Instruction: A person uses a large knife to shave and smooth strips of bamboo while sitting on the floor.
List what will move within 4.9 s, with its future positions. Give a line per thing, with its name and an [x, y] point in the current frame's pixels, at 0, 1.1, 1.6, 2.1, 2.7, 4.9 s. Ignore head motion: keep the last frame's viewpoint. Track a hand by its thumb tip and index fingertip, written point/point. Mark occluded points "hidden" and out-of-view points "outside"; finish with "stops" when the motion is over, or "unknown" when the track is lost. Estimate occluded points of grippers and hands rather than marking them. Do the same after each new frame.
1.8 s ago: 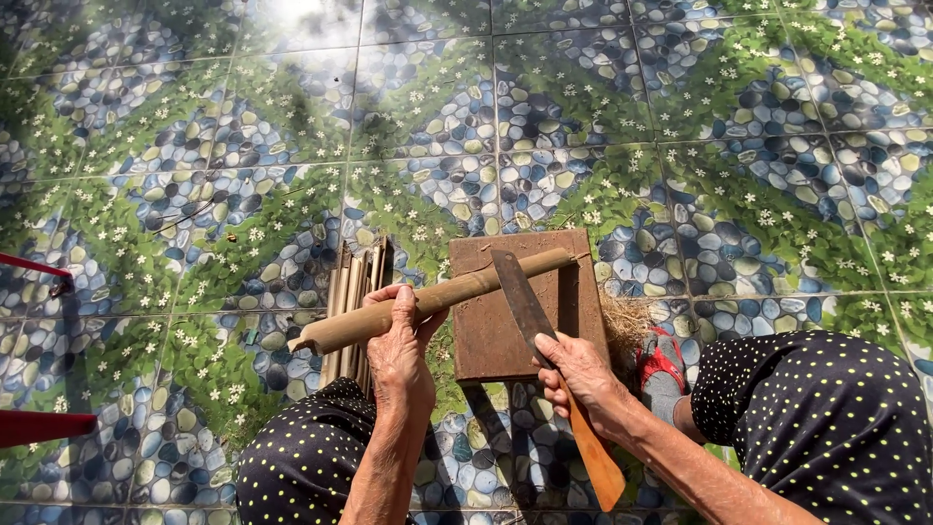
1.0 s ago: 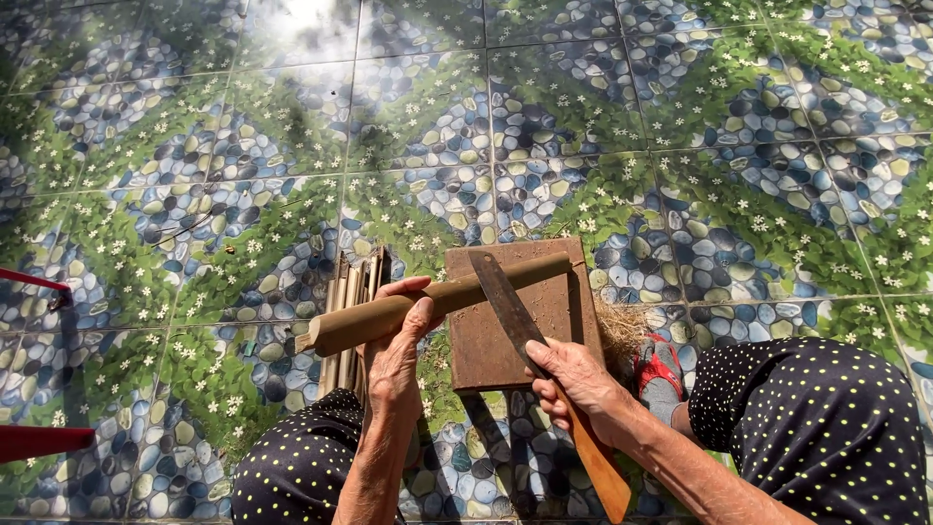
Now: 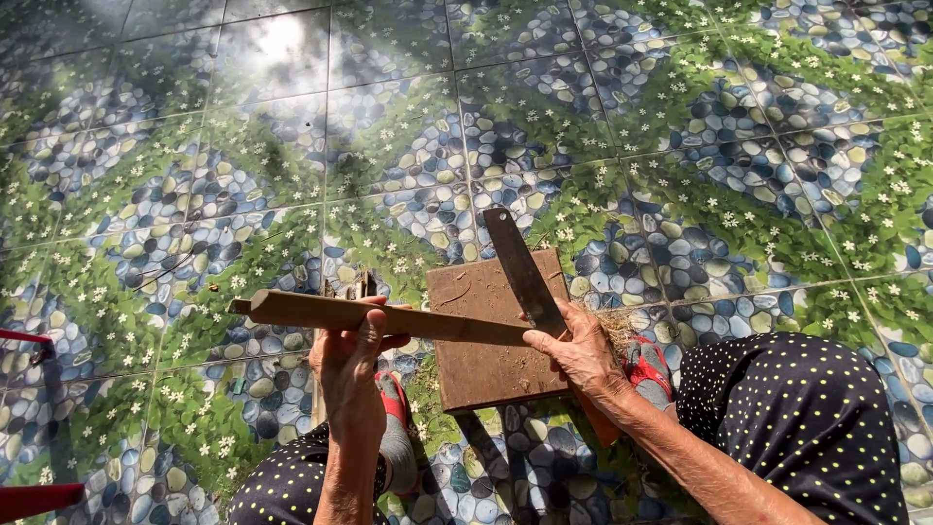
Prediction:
split bamboo strip: [401, 322] [597, 253] [631, 231] [616, 250] [593, 256] [536, 260]
large knife with orange wooden handle: [551, 328] [638, 257] [671, 231] [652, 245] [629, 255] [562, 270]
left hand: [374, 317]/[379, 302] [548, 354]/[554, 348] unknown
right hand: [525, 334]/[523, 316] [608, 251]/[616, 250] [644, 224]/[651, 219] [618, 237]/[623, 233] [595, 242]/[601, 245] [551, 259]/[570, 243]

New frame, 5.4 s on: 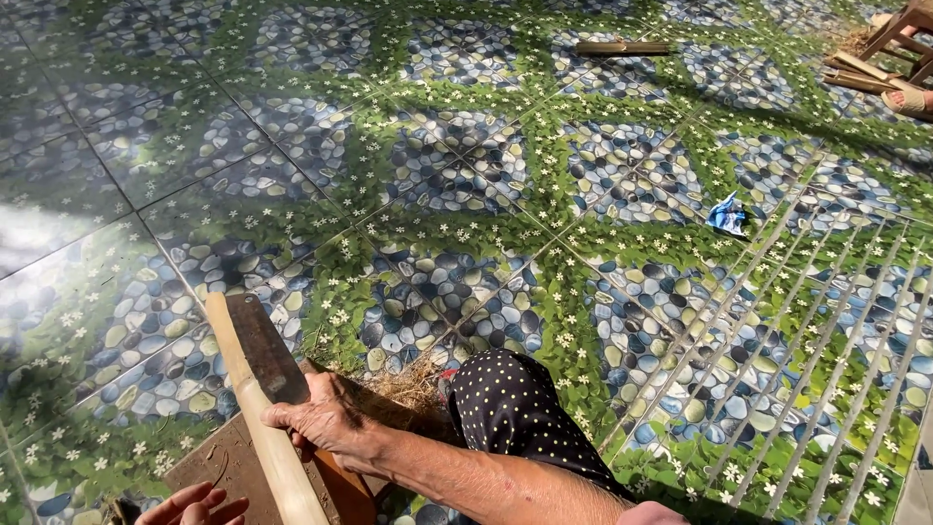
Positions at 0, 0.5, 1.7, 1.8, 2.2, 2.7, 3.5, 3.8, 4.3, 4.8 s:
split bamboo strip: [262, 420] [273, 416] [217, 465] [195, 483] outside outside outside outside outside outside
large knife with orange wooden handle: [299, 408] [310, 403] [293, 438] [293, 451] [314, 461] [310, 480] outside [314, 482] [296, 506] [298, 497]
right hand: [264, 413]/[301, 359] [277, 408]/[326, 368] [245, 426]/[263, 428] [245, 441]/[257, 435] [290, 445]/[288, 448] [277, 467]/[289, 484] [235, 518]/outside [286, 465]/[295, 480] [263, 497]/[279, 511] [266, 489]/[276, 507]

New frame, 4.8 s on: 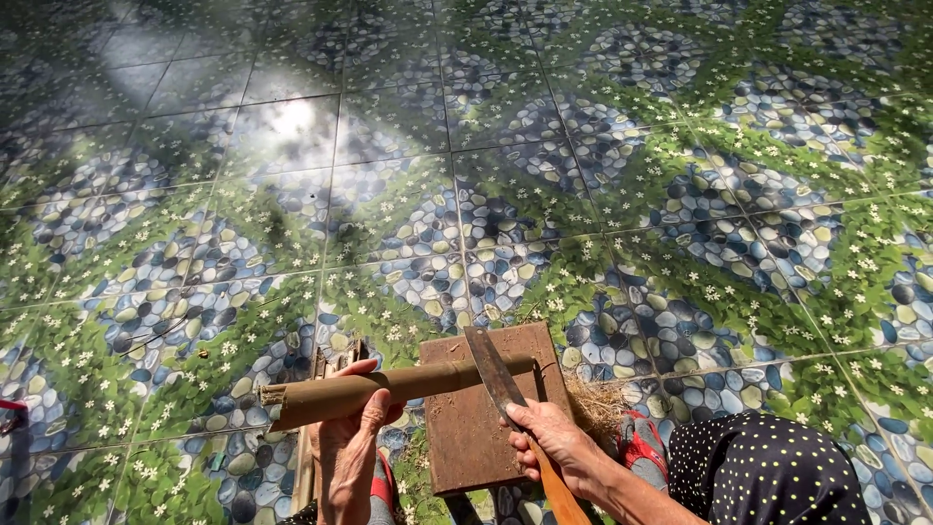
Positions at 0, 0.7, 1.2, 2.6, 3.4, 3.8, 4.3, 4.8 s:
split bamboo strip: [401, 384] [399, 387] [391, 390] [425, 366] [405, 400] [399, 402] [395, 407] [386, 400]
large knife with orange wooden handle: [523, 427] [527, 427] [503, 438] [515, 405] [514, 427] [504, 445] [506, 441] [499, 413]
left hand: [387, 393]/[376, 365] [387, 397]/[374, 372] [388, 397]/[368, 377] [380, 373]/[354, 357] [380, 414]/[370, 386] [377, 417]/[369, 395] [372, 418]/[364, 397] [367, 412]/[348, 385]
right hand: [505, 404]/[504, 422] [513, 403]/[513, 421] [489, 413]/[493, 435] [507, 392]/[501, 388] [490, 400]/[497, 420] [484, 413]/[495, 435] [482, 412]/[491, 435] [509, 436]/[486, 400]

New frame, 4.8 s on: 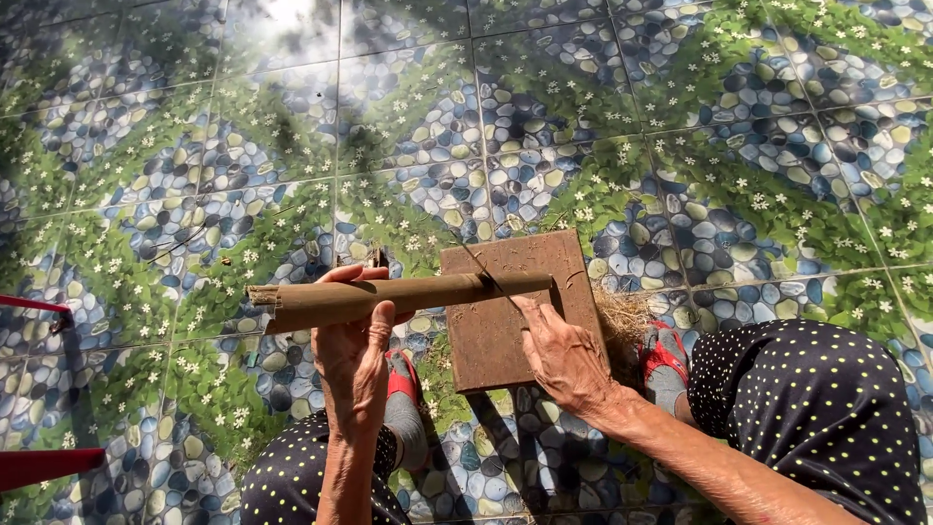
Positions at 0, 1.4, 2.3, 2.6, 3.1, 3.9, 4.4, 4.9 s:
split bamboo strip: [405, 295] [398, 295] [400, 295] [402, 297] [397, 301] [428, 273] [568, 262] [625, 257]
large knife with orange wooden handle: [523, 315] [554, 313] [555, 312] [562, 316] [586, 330] [706, 258] [797, 212] [816, 198]
left hand: [386, 305]/[364, 278] [382, 308]/[353, 279] [375, 299]/[351, 271] [384, 305]/[359, 280] [388, 305]/[382, 283] [333, 281]/[340, 262] [474, 291]/[476, 298] [578, 309]/[554, 255]
right hand: [533, 338]/[510, 301] [557, 326]/[554, 317] [564, 327]/[556, 325] [556, 330]/[563, 327] [576, 314]/[575, 326] [682, 235]/[671, 243] [779, 183]/[770, 206] [733, 214]/[694, 219]

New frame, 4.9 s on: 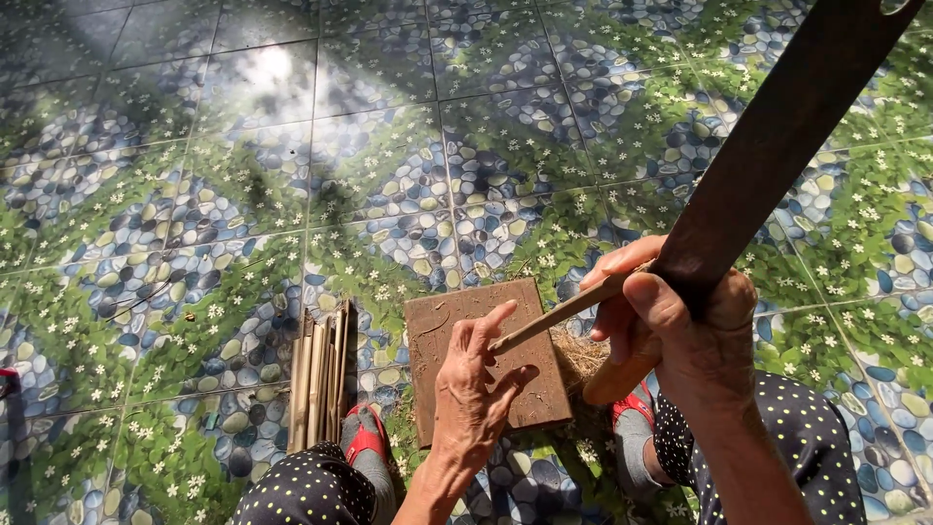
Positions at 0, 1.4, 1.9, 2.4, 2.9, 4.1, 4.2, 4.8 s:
split bamboo strip: [561, 311] [387, 354] [379, 351] [379, 350] [387, 352] [394, 351] [391, 359] [395, 351]
large knife with orange wooden handle: [700, 262] [527, 399] [510, 395] [492, 395] [494, 392] [505, 401] [515, 398] [515, 397]
left hand: [528, 359]/[505, 307] [384, 345]/[388, 329] [352, 351]/[355, 339] [353, 352]/[352, 340] [372, 361]/[368, 335] [378, 370]/[380, 344] [380, 369]/[383, 345] [385, 363]/[386, 342]
right hand: [635, 277]/[608, 280] [514, 375]/[510, 374] [495, 372]/[493, 377] [468, 375]/[478, 382] [471, 367]/[486, 379] [482, 379]/[490, 391] [490, 370]/[501, 383] [489, 371]/[503, 383]

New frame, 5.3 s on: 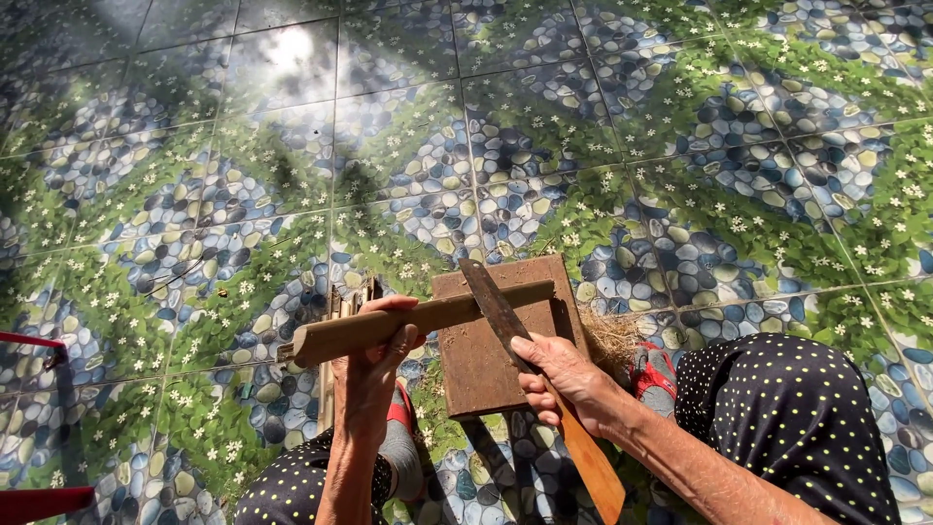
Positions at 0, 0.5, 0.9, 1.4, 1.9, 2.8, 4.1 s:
split bamboo strip: [426, 318] [425, 313] [420, 314] [419, 311] stops
large knife with orange wooden handle: [535, 372] [519, 382] [533, 370] [522, 374] [555, 355] [548, 361] [532, 375]
left hand: [415, 329]/[413, 308] [412, 325]/[409, 307] [408, 321]/[404, 302] [402, 319]/[398, 302] [398, 319]/[389, 303] [407, 318]/[387, 302] [404, 309]/[387, 306]
right hand: [508, 344]/[518, 355] [500, 353]/[504, 366] [507, 341]/[519, 358] [500, 347]/[511, 367] [537, 327]/[549, 341] [530, 336]/[537, 344] [512, 346]/[511, 353]

